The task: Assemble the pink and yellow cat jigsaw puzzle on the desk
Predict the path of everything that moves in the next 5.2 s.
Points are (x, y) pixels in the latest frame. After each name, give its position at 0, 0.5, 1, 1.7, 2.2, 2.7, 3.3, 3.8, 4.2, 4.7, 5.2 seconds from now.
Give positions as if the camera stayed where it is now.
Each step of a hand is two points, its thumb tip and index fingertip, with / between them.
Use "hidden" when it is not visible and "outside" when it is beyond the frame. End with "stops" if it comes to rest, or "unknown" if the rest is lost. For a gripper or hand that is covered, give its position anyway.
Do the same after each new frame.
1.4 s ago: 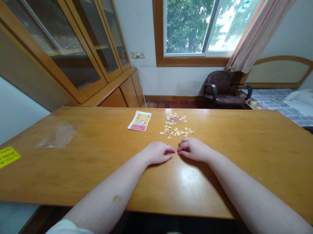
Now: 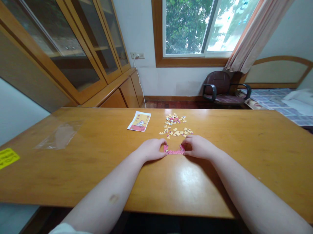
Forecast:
pink assembled puzzle section: (174, 151) (175, 155) (175, 159) stops
left hand: (167, 154)/(166, 146) (168, 156)/(168, 148) (168, 160)/(168, 151) (158, 132)/(158, 132) (163, 129)/(166, 125) (168, 135)/(167, 129) (166, 133)/(169, 128) (165, 133)/(166, 129) (162, 131)/(166, 129) stops
right hand: (184, 153)/(183, 148) (186, 157)/(185, 152) (186, 163)/(185, 155) (186, 133)/(185, 132) (184, 134)/(185, 131) (184, 134)/(183, 131) (177, 142)/(174, 133) (174, 144)/(172, 133) (176, 141)/(176, 133) (180, 136)/(180, 133) (181, 134)/(181, 133)

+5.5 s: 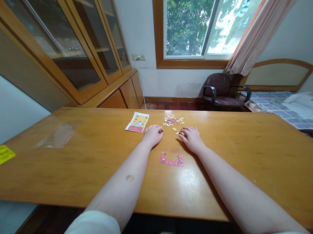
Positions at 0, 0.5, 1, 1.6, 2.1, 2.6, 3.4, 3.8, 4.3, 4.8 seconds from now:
yellow puzzle piece: hidden hidden hidden (193, 134) (178, 138) (178, 136) (178, 137) (174, 136) hidden hidden
left hand: (163, 133)/(163, 133) (160, 131)/(162, 131) (157, 128)/(160, 128) (157, 128)/(160, 128) (159, 129)/(162, 129) (171, 140)/(176, 135) (174, 145)/(181, 140) (168, 135)/(171, 132) (162, 132)/(163, 131) (160, 131)/(162, 127)
right hand: (179, 134)/(179, 134) (200, 128)/(196, 126) (200, 130)/(195, 128) (195, 135)/(192, 135) (179, 139)/(179, 139) (180, 133)/(178, 130) (180, 135)/(177, 134) (178, 137)/(177, 139) (173, 143)/(173, 137) (176, 139)/(178, 137)

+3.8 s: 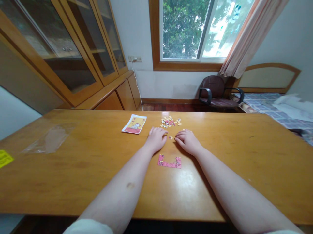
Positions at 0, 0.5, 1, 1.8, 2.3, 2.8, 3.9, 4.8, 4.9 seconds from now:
left hand: (165, 136)/(168, 134) (160, 134)/(160, 133) (158, 133)/(159, 128) (163, 135)/(164, 136) (161, 134)/(162, 133) stops
right hand: (176, 138)/(175, 140) (171, 145)/(170, 138) (174, 140)/(176, 138) (185, 130)/(183, 132) (190, 128)/(188, 134) (182, 135)/(179, 135) (191, 131)/(191, 132) (189, 131)/(189, 131) (191, 131)/(188, 131)

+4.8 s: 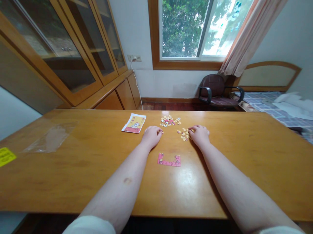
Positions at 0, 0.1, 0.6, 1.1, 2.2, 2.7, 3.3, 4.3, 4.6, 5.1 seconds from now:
left hand: (161, 132)/(162, 133) (161, 132)/(162, 133) (161, 132)/(162, 133) (161, 132)/(162, 133) (154, 126)/(156, 127) (156, 127)/(158, 128) stops
right hand: (189, 130)/(189, 130) (191, 130)/(188, 129) (191, 130)/(189, 130) (190, 130)/(190, 131) (190, 130)/(191, 130) (178, 138)/(177, 137) (176, 141)/(175, 140) (179, 140)/(178, 139) (181, 139)/(180, 140) (194, 128)/(191, 128)

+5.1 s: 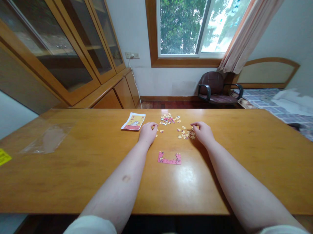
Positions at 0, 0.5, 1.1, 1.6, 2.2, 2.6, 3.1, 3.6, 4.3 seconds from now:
yellow puzzle piece: hidden (193, 129) (193, 129) (192, 129) (187, 131) (180, 137) (179, 137) stops
left hand: (156, 126)/(158, 126) (155, 126)/(158, 126) (158, 126)/(160, 128) (156, 126)/(159, 127) (156, 126)/(159, 127) (157, 127)/(160, 127) (174, 143)/(179, 138) (174, 144)/(179, 141) (175, 144)/(179, 141)
right hand: (194, 126)/(191, 126) (200, 124)/(196, 124) (195, 129)/(193, 129) (196, 129)/(192, 129) (189, 131)/(187, 131) (182, 139)/(181, 138) (180, 139)/(180, 140) (184, 136)/(182, 137) (186, 138)/(181, 140)

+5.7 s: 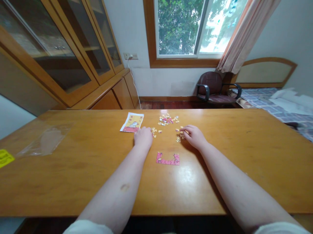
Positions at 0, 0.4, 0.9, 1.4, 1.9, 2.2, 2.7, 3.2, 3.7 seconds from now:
yellow puzzle piece: (152, 131) (167, 132) (172, 135) (172, 134) (177, 131) (180, 133) (179, 133) stops
left hand: (149, 133)/(150, 133) (164, 134)/(164, 134) (170, 137)/(170, 137) (171, 135)/(172, 136) (172, 139)/(173, 135) (177, 150)/(179, 142) (177, 150)/(179, 142) (177, 150)/(180, 142) (174, 143)/(179, 141)
right hand: (184, 132)/(180, 132) (177, 134)/(175, 133) (174, 136)/(174, 137) (174, 135)/(174, 136) (178, 131)/(179, 133) (181, 132)/(181, 133) (180, 133)/(181, 135) (180, 132)/(178, 132) (178, 133)/(176, 132)

